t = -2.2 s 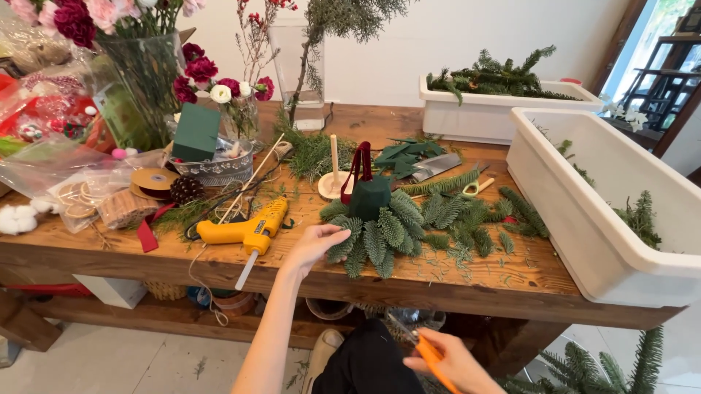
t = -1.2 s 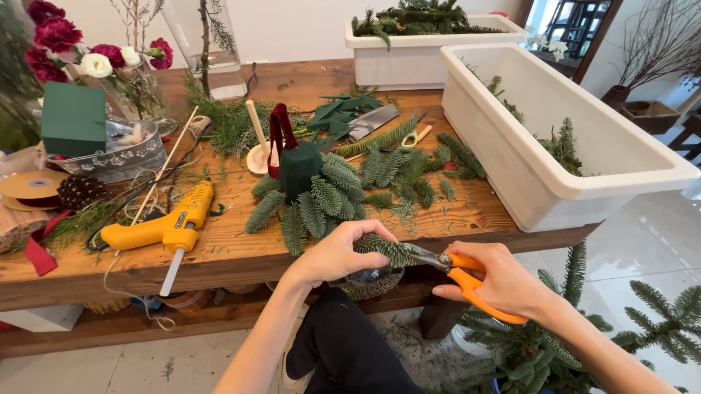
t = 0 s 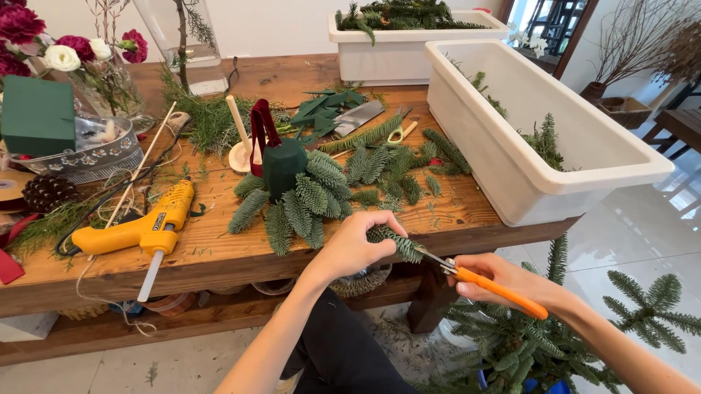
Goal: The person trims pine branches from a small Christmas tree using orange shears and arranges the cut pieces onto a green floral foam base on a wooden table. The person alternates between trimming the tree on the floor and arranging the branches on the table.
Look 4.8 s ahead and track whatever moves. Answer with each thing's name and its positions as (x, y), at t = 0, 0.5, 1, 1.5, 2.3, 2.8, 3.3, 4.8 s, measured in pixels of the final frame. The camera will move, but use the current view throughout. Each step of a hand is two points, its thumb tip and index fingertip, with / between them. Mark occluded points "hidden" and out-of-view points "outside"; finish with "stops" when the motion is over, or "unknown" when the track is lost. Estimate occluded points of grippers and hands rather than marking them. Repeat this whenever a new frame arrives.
orange-handled shears: (478, 281) (472, 238) (432, 179) stops
short fir sprig: (395, 242) (369, 221) (328, 236) (329, 258) (260, 204) (257, 210) (260, 209) (263, 203)
left hand: (389, 245)/(406, 237) (365, 226)/(368, 218) (329, 244)/(336, 234) (329, 262)/(331, 257) (289, 202)/(260, 192) (268, 207)/(264, 202) (269, 204)/(269, 200) (258, 198)/(248, 195)
right hand: (456, 285)/(449, 288) (452, 253)/(452, 236) (355, 226)/(350, 220) (344, 236)/(350, 250) (265, 153)/(283, 117) (255, 167)/(269, 140) stops

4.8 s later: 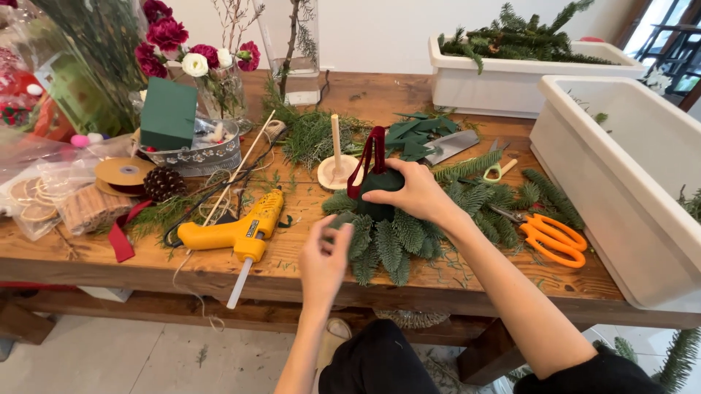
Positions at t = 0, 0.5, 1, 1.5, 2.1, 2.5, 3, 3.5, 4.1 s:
orange-handled shears: (545, 236) (545, 236) (543, 234) (577, 269) (555, 265) (552, 266) (553, 265) (561, 261) (553, 282)
short fir sprig: (454, 201) (454, 201) hidden hidden (311, 189) (330, 209) (335, 213) stops
left hand: (353, 227)/(340, 219) (356, 243)/(344, 231) (469, 194)/(481, 190) (476, 206)/(469, 186) (307, 193)/(293, 189) (337, 210)/(332, 211) (341, 213)/(338, 203) stops
right hand: (360, 198)/(373, 169) (484, 153)/(478, 149) (542, 253)/(541, 213) (566, 280)/(572, 250) (554, 270)/(557, 250) (554, 269)/(564, 252) (557, 268)/(565, 251) (555, 267)/(561, 245) (527, 286)/(535, 262)

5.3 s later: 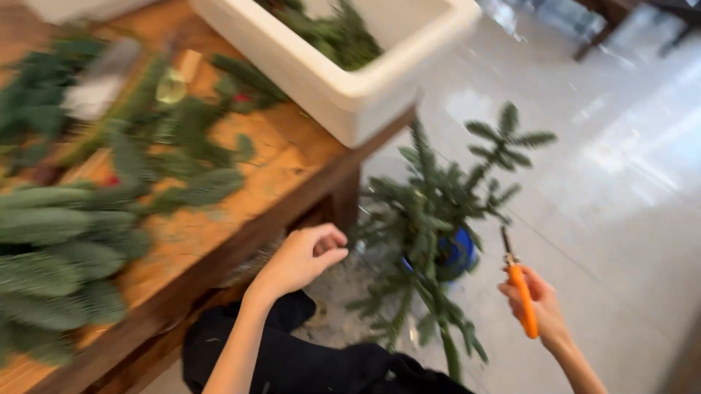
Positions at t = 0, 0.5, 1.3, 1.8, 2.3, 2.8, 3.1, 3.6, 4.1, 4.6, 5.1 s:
orange-handled shears: (519, 287) (499, 391) (501, 362) (499, 347) (385, 312) (378, 297) (384, 296) (411, 300) (408, 304) (412, 295) (415, 287)
short fir sprig: hidden hidden hidden hidden hidden hidden hidden (388, 289) (381, 284) (382, 279) (382, 276)
left hand: (345, 252)/(344, 251) (400, 306)/(400, 309) (369, 293)/(368, 291) (362, 267)/(366, 270) (358, 252)/(362, 255) (366, 249)/(366, 252) (359, 259)/(361, 256) (371, 292)/(380, 281) (362, 280)/(371, 272) (369, 277)/(370, 275) (370, 274)/(372, 275)
right hand: (501, 287)/(505, 271) (484, 374)/(483, 373) (488, 343)/(488, 344) (480, 337)/(478, 335) (378, 301)/(379, 298) (384, 293)/(387, 290) (393, 290)/(394, 286) (408, 284)/(401, 286) (405, 305)/(410, 289) (404, 300)/(409, 283) (412, 296)/(413, 278)

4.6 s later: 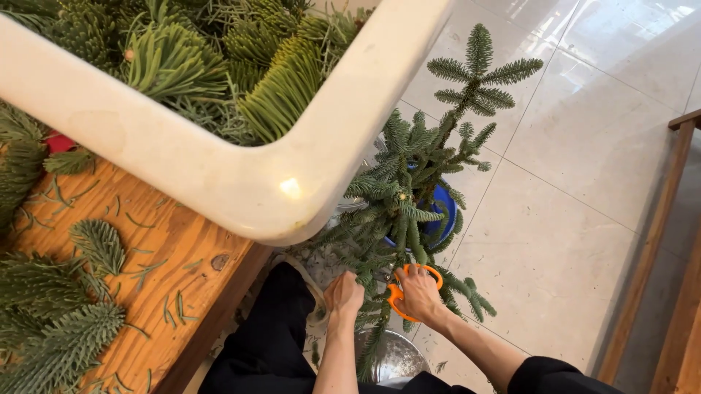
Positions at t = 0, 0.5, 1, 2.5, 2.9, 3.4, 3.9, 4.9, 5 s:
orange-handled shears: (405, 291) (406, 281) (410, 276) outside outside outside outside (327, 373) (232, 317)
short fir sprig: (367, 279) (366, 276) (361, 268) outside outside outside outside outside outside
left hand: (353, 283)/(353, 277) (353, 279)/(354, 277) (348, 272)/(350, 277) outside outside outside outside outside outside
right hand: (399, 300)/(399, 277) (406, 292)/(401, 271) (416, 282)/(402, 267) outside outside outside outside outside/(309, 380) (203, 383)/(208, 284)

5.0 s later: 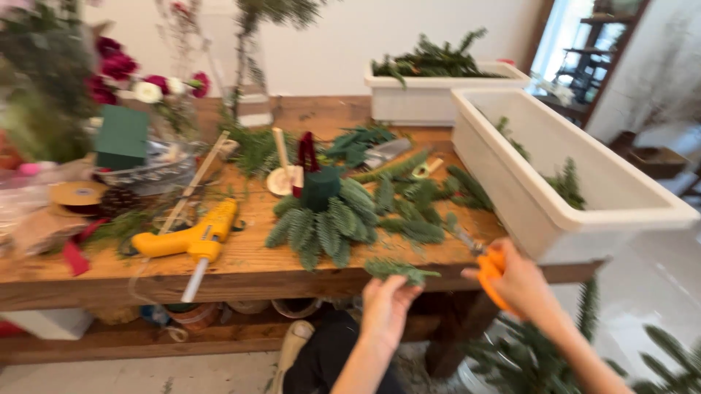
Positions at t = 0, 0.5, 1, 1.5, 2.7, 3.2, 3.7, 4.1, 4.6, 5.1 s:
orange-handled shears: (489, 269) (463, 218) stops
short fir sprig: (396, 270) (351, 259) (286, 213) (281, 205) (292, 206) (294, 202) (290, 199) (284, 204) stops
left hand: (405, 277)/(396, 279) (361, 260)/(366, 261) (296, 220)/(293, 212) (284, 209)/(288, 198) (296, 205)/(296, 202) (300, 203)/(302, 202) (296, 195)/(299, 198) (261, 203)/(265, 207) (296, 235)/(289, 226) (261, 233)/(267, 230)
right hand: (467, 273)/(492, 254) (375, 249)/(370, 257) (310, 198)/(312, 191) (286, 181)/(301, 167) (301, 181)/(312, 171) (302, 179)/(314, 169) (301, 180)/(313, 172) (304, 180)/(316, 172) (306, 147)/(305, 144) (311, 153)/(305, 154)

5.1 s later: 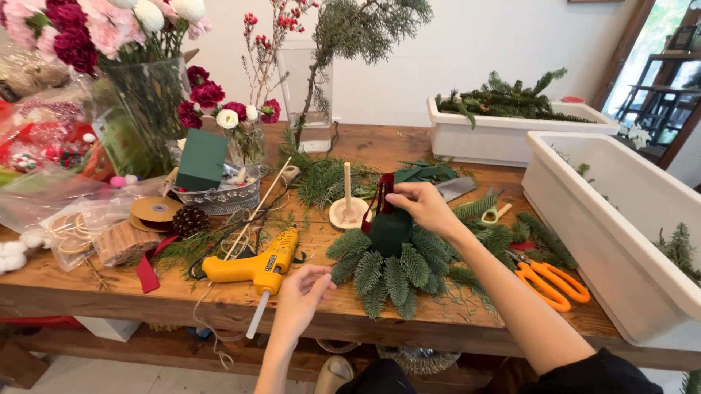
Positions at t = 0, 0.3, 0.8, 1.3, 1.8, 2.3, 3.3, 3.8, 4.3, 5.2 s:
orange-handled shears: (544, 279) (544, 279) (544, 279) (544, 279) (544, 279) (544, 279) (540, 280) (455, 231) (394, 214) (513, 370)
short fir sprig: (368, 271) (370, 283) (371, 270) (375, 269) (385, 281) (382, 288) (387, 289) (384, 278) (379, 275) (410, 324)
short fir sprig: (348, 244) (349, 260) (351, 250) (347, 241) (353, 276) stops
left hand: (329, 277)/(334, 273) (315, 274)/(322, 271) (326, 280)/(330, 274) (303, 285)/(305, 278) (315, 292)/(321, 285) (354, 300)/(357, 293) (383, 286)/(378, 283) (401, 277)/(376, 276) (380, 283)/(379, 281) (408, 325)/(411, 326)
right hand: (387, 197)/(380, 196) (386, 199)/(386, 207) (383, 188)/(387, 201) (392, 182)/(383, 174) (398, 200)/(386, 206) (440, 202)/(426, 189) (541, 290)/(542, 261) (439, 238)/(442, 214) (380, 218)/(392, 198) (490, 373)/(488, 363)

